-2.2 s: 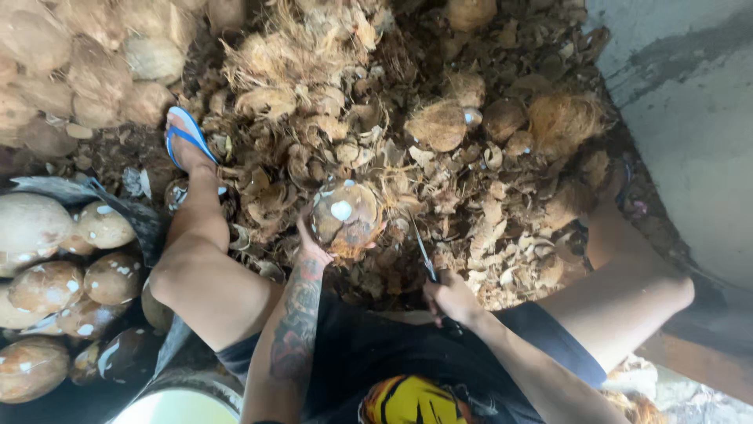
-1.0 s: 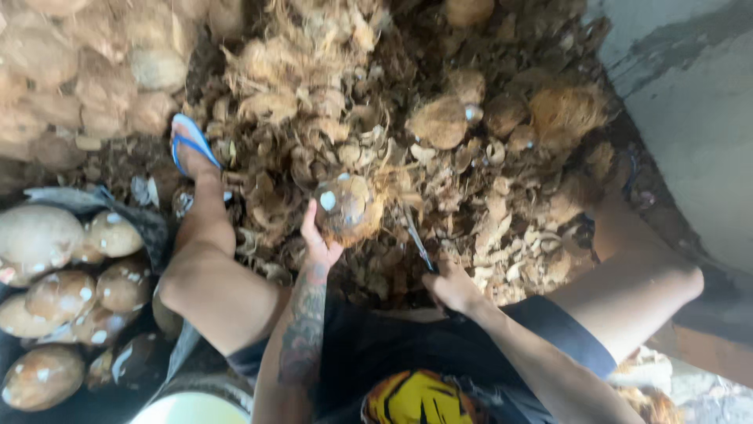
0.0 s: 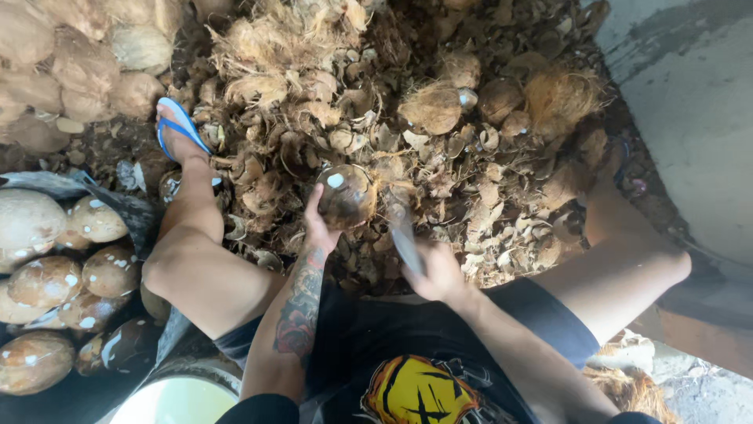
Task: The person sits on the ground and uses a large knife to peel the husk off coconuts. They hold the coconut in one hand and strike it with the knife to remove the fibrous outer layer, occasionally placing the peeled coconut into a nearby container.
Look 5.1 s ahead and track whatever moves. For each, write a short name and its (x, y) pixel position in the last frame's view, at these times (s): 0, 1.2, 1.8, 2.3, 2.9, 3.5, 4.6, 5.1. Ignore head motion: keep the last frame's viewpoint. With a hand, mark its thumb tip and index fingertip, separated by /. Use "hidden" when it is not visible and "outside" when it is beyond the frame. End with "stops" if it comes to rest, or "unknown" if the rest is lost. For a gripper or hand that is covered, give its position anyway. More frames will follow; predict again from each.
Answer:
large curved knife: (406, 241) (402, 240) (447, 259) (539, 327) (474, 250) (384, 243) (427, 224) (413, 243)
left hand: (316, 184)/(335, 184) (314, 181)/(332, 186) (307, 180)/(329, 186) (301, 180)/(326, 179) (311, 179)/(328, 181) (298, 178)/(321, 172) (283, 187)/(330, 164) (326, 180)/(339, 181)
right hand: (399, 277)/(408, 276) (405, 278)/(414, 278) (406, 279)/(410, 285) (415, 283)/(415, 287) (421, 291)/(424, 300) (398, 290)/(409, 287) (421, 292)/(425, 293) (414, 282)/(416, 279)

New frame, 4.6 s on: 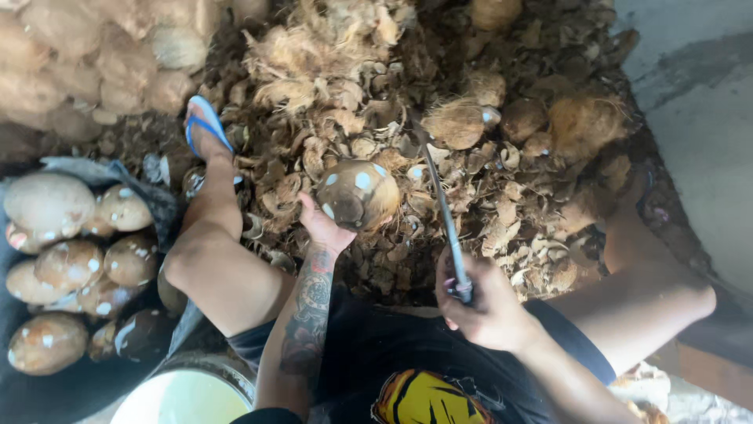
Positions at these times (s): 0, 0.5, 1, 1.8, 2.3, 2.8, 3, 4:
large curved knife: (449, 230) (429, 249) (430, 252) (410, 240) (545, 331) (558, 252) (420, 239) (526, 255)
left hand: (305, 185)/(351, 166) (346, 182)/(358, 183) (350, 183)/(356, 193) (330, 192)/(344, 187) (335, 181)/(350, 191) (326, 175)/(340, 184) (332, 178)/(347, 185) (323, 184)/(344, 185)
right hand: (439, 297)/(443, 298) (429, 289)/(429, 285) (427, 282)/(433, 276) (421, 275)/(428, 277) (428, 271)/(435, 271) (439, 270)/(449, 281) (418, 274)/(422, 266) (433, 276)/(440, 284)

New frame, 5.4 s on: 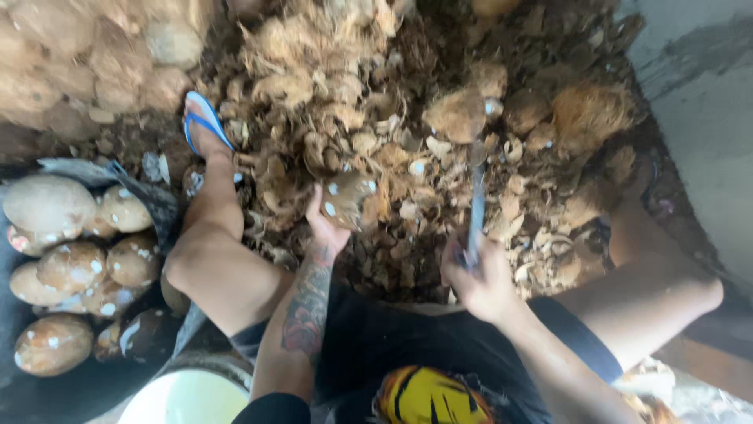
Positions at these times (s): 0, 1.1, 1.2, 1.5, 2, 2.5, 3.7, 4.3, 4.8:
brown coconut with white spots: (351, 200) (345, 198) (349, 194) (364, 207) (374, 216) (369, 218) (372, 209) (382, 222) (360, 202)
large curved knife: (476, 212) (451, 240) (482, 224) (414, 240) (604, 379) (484, 226) (445, 226) (444, 243) (490, 305)
left hand: (317, 177)/(338, 174) (309, 172)/(339, 174) (312, 176)/(342, 180) (334, 183)/(357, 188) (353, 196)/(375, 205) (342, 199)/(357, 196) (353, 200)/(358, 193) (355, 203)/(363, 196) (337, 189)/(354, 186)
right hand: (446, 262)/(448, 269) (437, 276)/(447, 298) (445, 273)/(451, 287) (423, 291)/(429, 295) (457, 303)/(466, 311) (448, 279)/(447, 295) (438, 284)/(444, 280) (437, 285)/(439, 286) (423, 286)/(432, 293)

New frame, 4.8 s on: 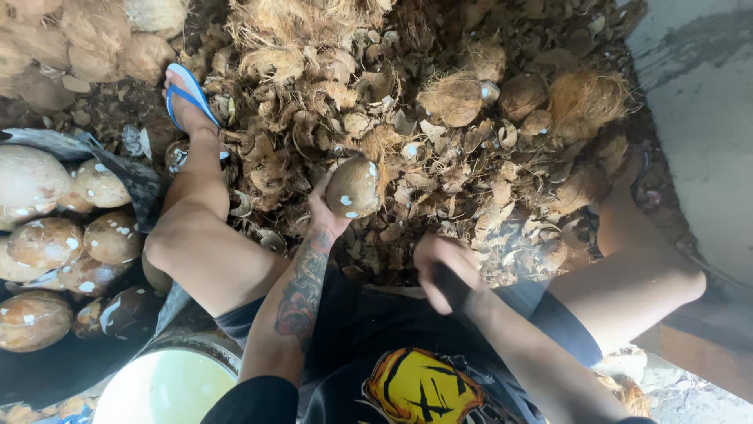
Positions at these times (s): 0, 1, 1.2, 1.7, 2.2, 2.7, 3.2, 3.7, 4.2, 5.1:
brown coconut with white spots: (353, 188) (354, 195) (359, 202) (358, 199) (353, 198) (348, 188) (346, 205) (349, 194) (346, 197) (350, 204)
large curved knife: (482, 294) (505, 214) (413, 232) (523, 307) (543, 254) (446, 208) (423, 234) (431, 244) (396, 233) (458, 235)
left hand: (329, 175)/(347, 172) (334, 173)/(348, 172) (346, 181)/(353, 179) (347, 176)/(354, 179) (330, 175)/(353, 176) (321, 172)/(337, 170) (313, 164)/(338, 160) (309, 171)/(332, 168) (318, 172)/(335, 169) (320, 173)/(339, 172)
right hand: (416, 274)/(425, 282) (442, 260)/(446, 274) (436, 270)/(442, 270) (446, 282)/(443, 265) (444, 291)/(448, 296) (431, 273)/(436, 285) (428, 282)/(433, 297) (418, 275)/(422, 292) (406, 279)/(412, 283) (425, 276)/(431, 283)

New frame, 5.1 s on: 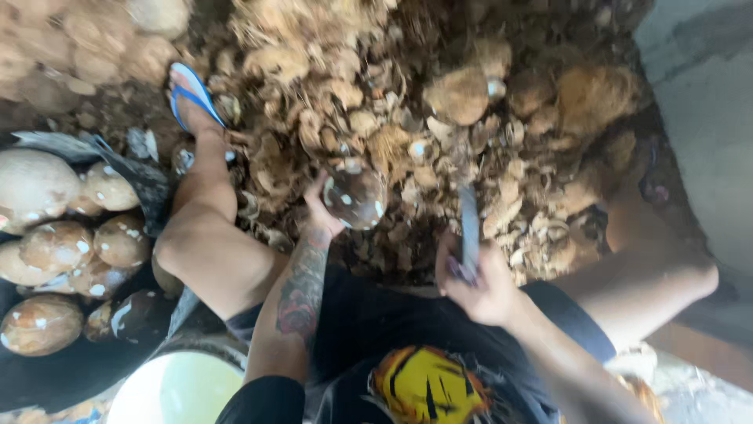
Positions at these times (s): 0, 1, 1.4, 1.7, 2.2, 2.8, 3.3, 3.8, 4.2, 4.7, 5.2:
brown coconut with white spots: (354, 198) (340, 170) (337, 180) (352, 180) (340, 172) (353, 184) (355, 185) (360, 183) (355, 184) (352, 187) (348, 178)
large curved knife: (468, 226) (446, 208) (417, 222) (405, 247) (396, 236) (414, 295) (383, 233) (383, 227) (400, 211) (403, 225) (406, 218)
left hand: (323, 167)/(342, 166) (299, 155)/(323, 147) (295, 165)/(336, 152) (317, 163)/(339, 162) (300, 165)/(331, 157) (321, 160)/(348, 160) (330, 159)/(349, 165) (332, 159)/(347, 176) (327, 164)/(354, 176) (322, 158)/(347, 161) (322, 154)/(352, 157)
right hand: (436, 268)/(442, 275) (407, 278)/(410, 291) (418, 262)/(426, 275) (416, 267)/(421, 267) (406, 275)/(414, 259) (419, 279)/(420, 271) (414, 270)/(409, 249) (409, 266)/(415, 251) (416, 259)/(423, 243) stops

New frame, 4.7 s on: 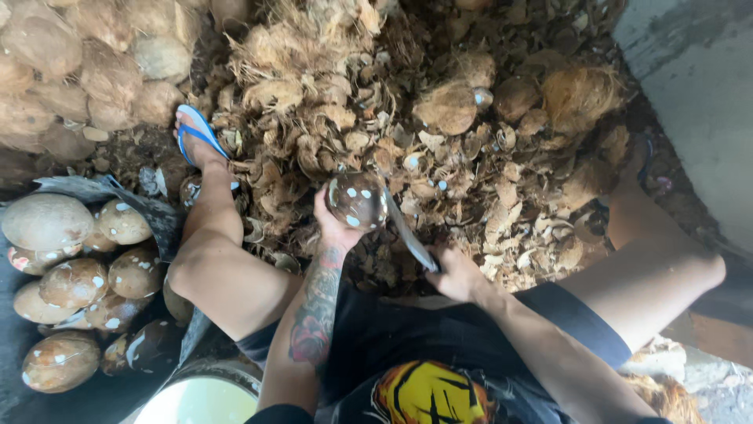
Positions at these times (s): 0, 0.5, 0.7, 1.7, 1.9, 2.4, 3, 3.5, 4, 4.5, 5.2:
brown coconut with white spots: (356, 200) (352, 191) (360, 203) (363, 201) (355, 199) (365, 201) (368, 199) (376, 208) (373, 208) (365, 205) (351, 171)
large curved knife: (408, 236) (411, 227) (419, 265) (398, 241) (443, 216) (425, 225) (409, 228) (417, 255) (397, 236) (423, 181) (439, 235)
left hand: (326, 173)/(352, 176) (326, 169)/(355, 171) (335, 180)/(364, 190) (338, 188)/(353, 186) (322, 174)/(353, 172) (346, 178)/(359, 180) (351, 177)/(360, 180) (375, 171)/(369, 183) (371, 172)/(361, 194) (351, 174)/(348, 198) (319, 149)/(333, 164)
right hand: (424, 271)/(424, 253) (425, 272)/(423, 253) (419, 278)/(429, 267) (430, 276)/(428, 256) (433, 249)/(440, 255) (431, 267)/(438, 258) (430, 273)/(430, 252) (434, 284)/(431, 258) (433, 275)/(425, 252) (426, 225)/(437, 207) (380, 170)/(385, 153)

